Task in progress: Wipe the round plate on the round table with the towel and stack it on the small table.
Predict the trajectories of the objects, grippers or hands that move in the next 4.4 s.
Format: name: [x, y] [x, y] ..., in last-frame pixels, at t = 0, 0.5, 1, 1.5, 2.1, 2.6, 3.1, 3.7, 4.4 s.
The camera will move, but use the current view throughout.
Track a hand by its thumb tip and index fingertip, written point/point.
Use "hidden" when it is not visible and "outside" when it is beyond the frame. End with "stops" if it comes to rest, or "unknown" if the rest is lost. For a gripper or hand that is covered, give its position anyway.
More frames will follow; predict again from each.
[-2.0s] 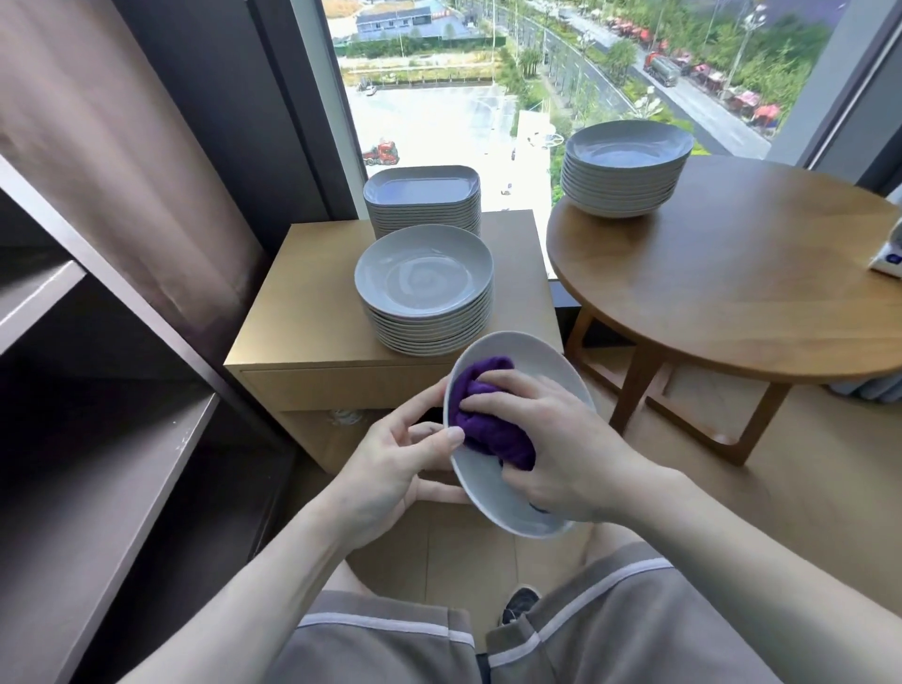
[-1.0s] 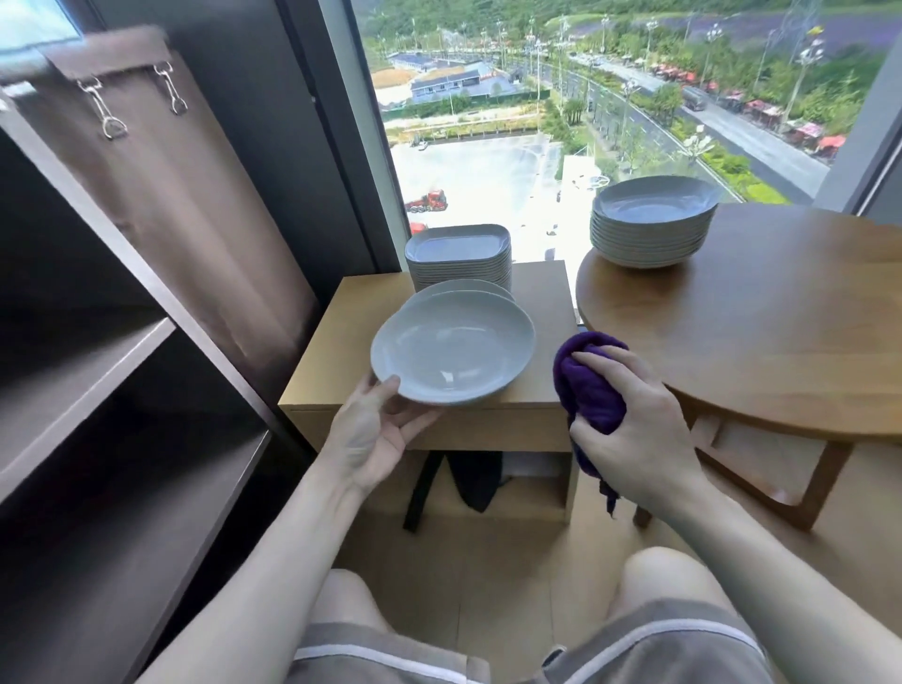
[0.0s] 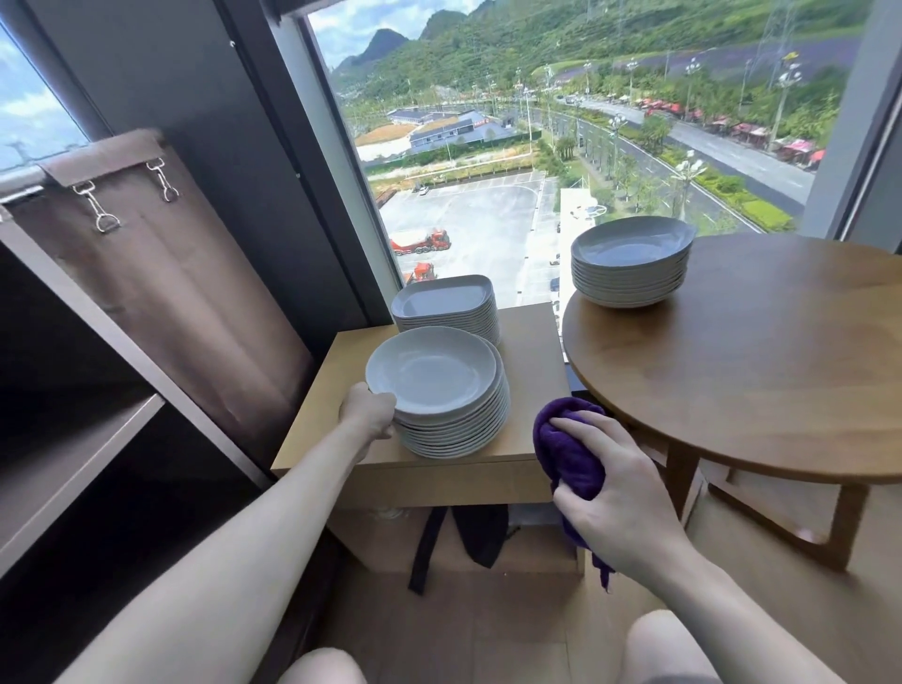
purple towel: [568, 451] [628, 434] [724, 377] [726, 380] [727, 381] [700, 395] [541, 490] [537, 490] [532, 533]
round white plate: [633, 241] [633, 241] [633, 241] [631, 240] [621, 240] [544, 350] [501, 517] [510, 518] [494, 508]
left hand: [382, 408]/[391, 399] [416, 378]/[408, 357] [633, 267]/[614, 283] [625, 265]/[613, 269] [618, 251]/[607, 254] [473, 330]/[500, 355] [447, 532]/[465, 515] [460, 550]/[460, 487] [443, 541]/[444, 482]
right hand: [556, 489]/[550, 420] [609, 434]/[611, 392] [703, 401]/[709, 352] [703, 403]/[704, 354] [709, 399]/[712, 354] [675, 408]/[680, 358] [536, 531]/[521, 468] [536, 540]/[521, 468] [536, 576]/[508, 514]

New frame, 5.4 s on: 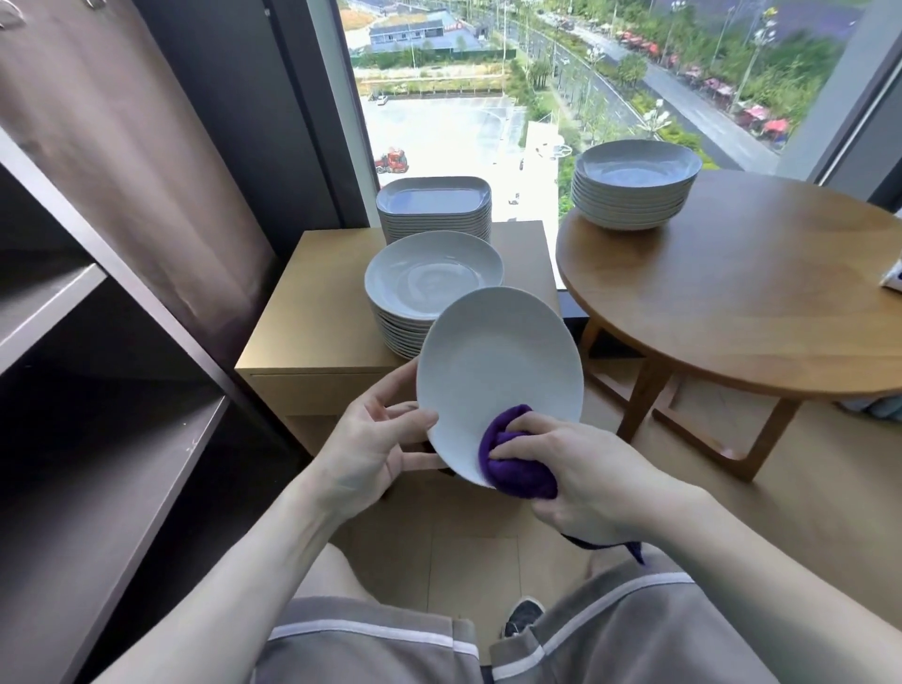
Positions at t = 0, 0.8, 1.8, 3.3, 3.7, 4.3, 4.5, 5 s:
purple towel: [514, 456] [520, 391] [532, 391] [527, 445] [564, 385] [575, 356] [586, 359] [592, 351]
round white plate: [499, 385] [545, 446] [529, 425] [493, 383] [515, 411] [473, 378] [440, 350] [419, 264]
left hand: [438, 413]/[434, 358] [483, 452]/[488, 395] [469, 438]/[470, 382] [432, 411]/[432, 355] [454, 433]/[457, 374] [415, 410]/[412, 358] [391, 394]/[376, 346] [389, 302]/[376, 278]
right hand: [521, 501]/[486, 441] [520, 443]/[503, 379] [534, 439]/[512, 379] [536, 481]/[499, 430] [566, 429]/[550, 369] [569, 401]/[564, 335] [572, 396]/[572, 332] [579, 389]/[580, 325]

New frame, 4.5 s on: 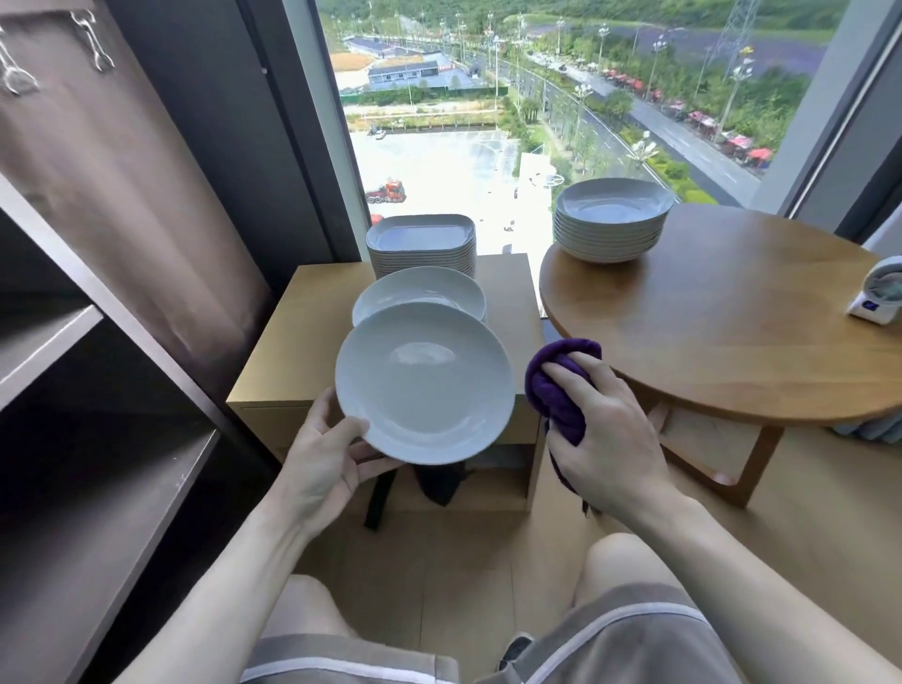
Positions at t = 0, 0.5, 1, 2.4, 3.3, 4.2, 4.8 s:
purple towel: [561, 391] [566, 382] [569, 378] [667, 329] [710, 313] [703, 320] [674, 344]
round white plate: [424, 382] [407, 298] stops
round white plate: [615, 200] [615, 200] [615, 200] [615, 200] [615, 198] [613, 191] [558, 293]
left hand: [374, 427]/[361, 380] [374, 337]/[362, 314] [384, 329]/[370, 313] [535, 246]/[539, 249] [610, 221]/[593, 219] [599, 213]/[593, 203] [520, 329]/[509, 298]
right hand: [549, 426]/[547, 364] [555, 419]/[554, 358] [560, 415]/[560, 353] [647, 344]/[659, 293] [687, 328]/[708, 277] [683, 337]/[697, 286] [655, 360]/[660, 302]

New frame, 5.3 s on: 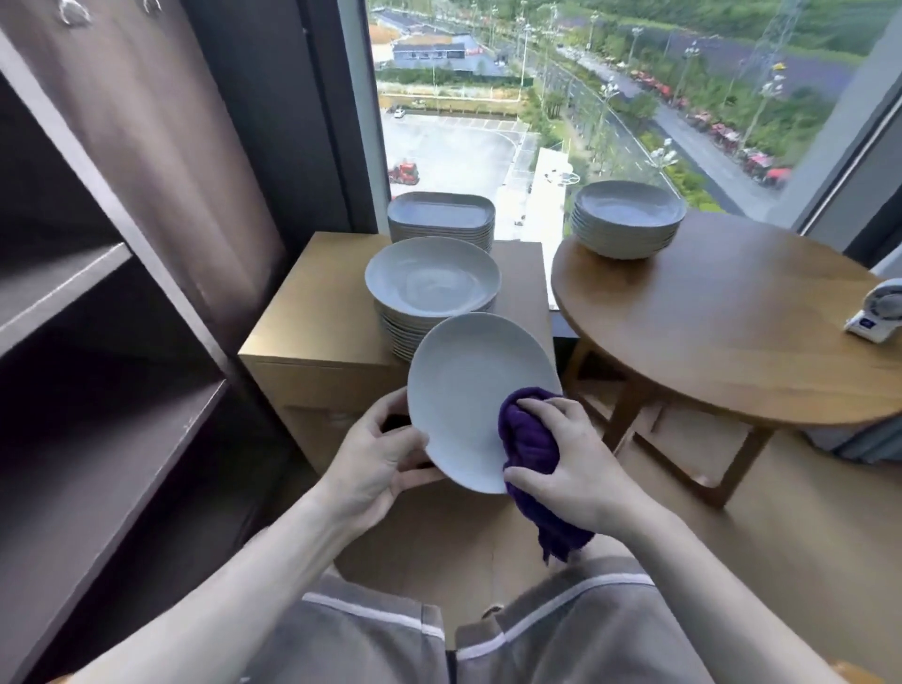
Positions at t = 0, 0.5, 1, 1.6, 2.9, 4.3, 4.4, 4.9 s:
purple towel: [530, 444] [481, 448] [498, 405] [541, 422] [514, 440] [505, 414] [520, 413] [484, 458]
round white plate: [482, 402] [492, 404] [540, 444] [499, 415] [488, 399] [522, 434] [517, 432] [499, 407]
left hand: [439, 439]/[424, 393] [438, 433]/[437, 390] [470, 462]/[478, 419] [443, 446]/[440, 400] [434, 431]/[433, 383] [467, 458]/[468, 408] [462, 457]/[461, 406] [442, 439]/[443, 390]
right hand: [506, 472]/[518, 398] [483, 503]/[458, 443] [497, 453]/[483, 400] [528, 449]/[531, 400] [502, 469]/[497, 420] [494, 455]/[492, 400] [507, 447]/[508, 393] [474, 498]/[462, 444]

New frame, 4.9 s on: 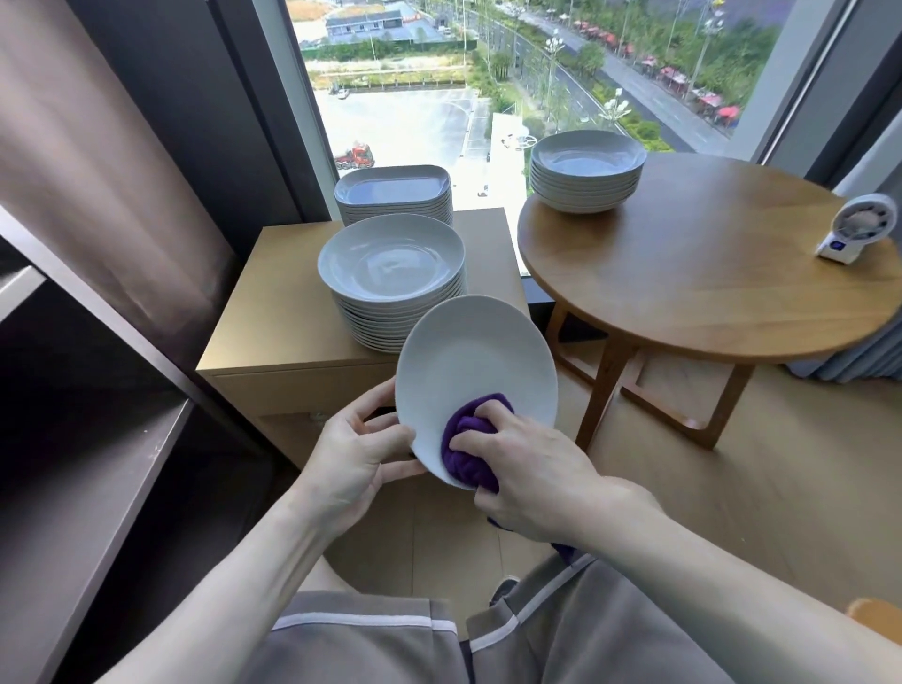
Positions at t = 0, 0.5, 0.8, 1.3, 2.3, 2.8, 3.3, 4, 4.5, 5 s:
purple towel: [471, 443] [506, 372] [528, 372] [514, 376] [563, 341] [558, 345] [556, 349] [618, 321] [666, 281] [674, 256]
round white plate: [476, 389] [520, 428] [492, 404] [436, 347] [380, 232] [386, 243] stops
left hand: [422, 431]/[417, 377] [459, 453]/[456, 400] [434, 438]/[430, 384] [384, 394]/[383, 351] [360, 273]/[347, 250] [352, 281]/[348, 270] [352, 290]/[343, 285] [439, 246]/[442, 242] [583, 217]/[576, 226] [589, 181]/[582, 192]
right hand: [465, 486]/[445, 432] [499, 410]/[492, 352] [519, 402]/[515, 350] [509, 399]/[496, 342] [554, 350]/[550, 298] [547, 355]/[544, 303] [547, 358]/[542, 306] [609, 320]/[613, 275] [656, 278]/[669, 238] [665, 261]/[671, 219]

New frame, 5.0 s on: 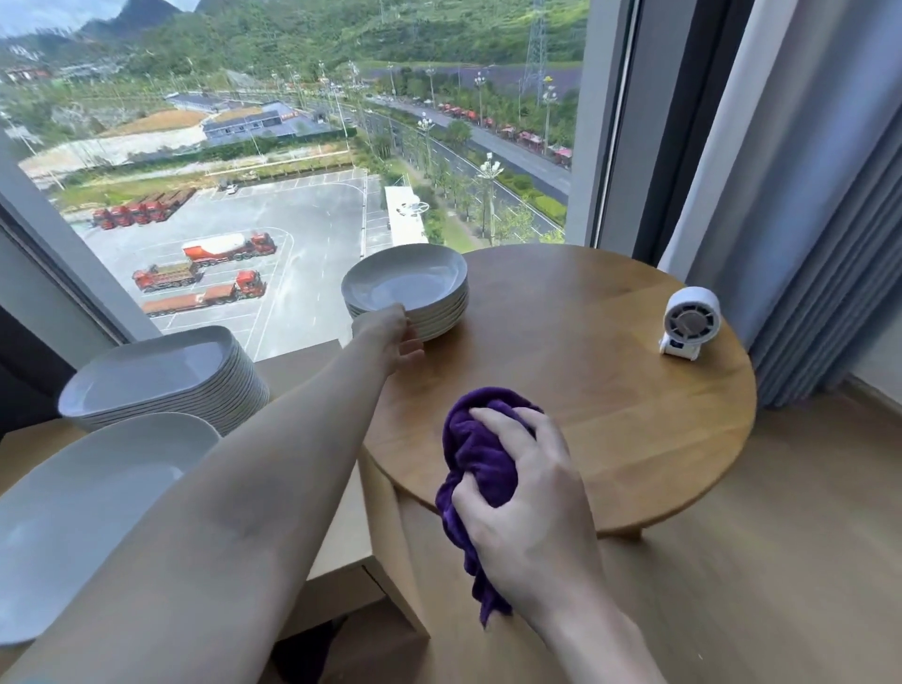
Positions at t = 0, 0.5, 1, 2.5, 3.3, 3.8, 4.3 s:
purple towel: [479, 465] [491, 468] [495, 473] outside outside outside outside
round white plate: [404, 278] [408, 274] [401, 284] outside outside outside outside
left hand: [407, 317]/[406, 324] [404, 289]/[400, 291] [399, 303]/[383, 299] outside outside outside outside
right hand: [468, 479]/[468, 408] [478, 479]/[478, 412] [480, 478]/[481, 417] outside outside outside outside

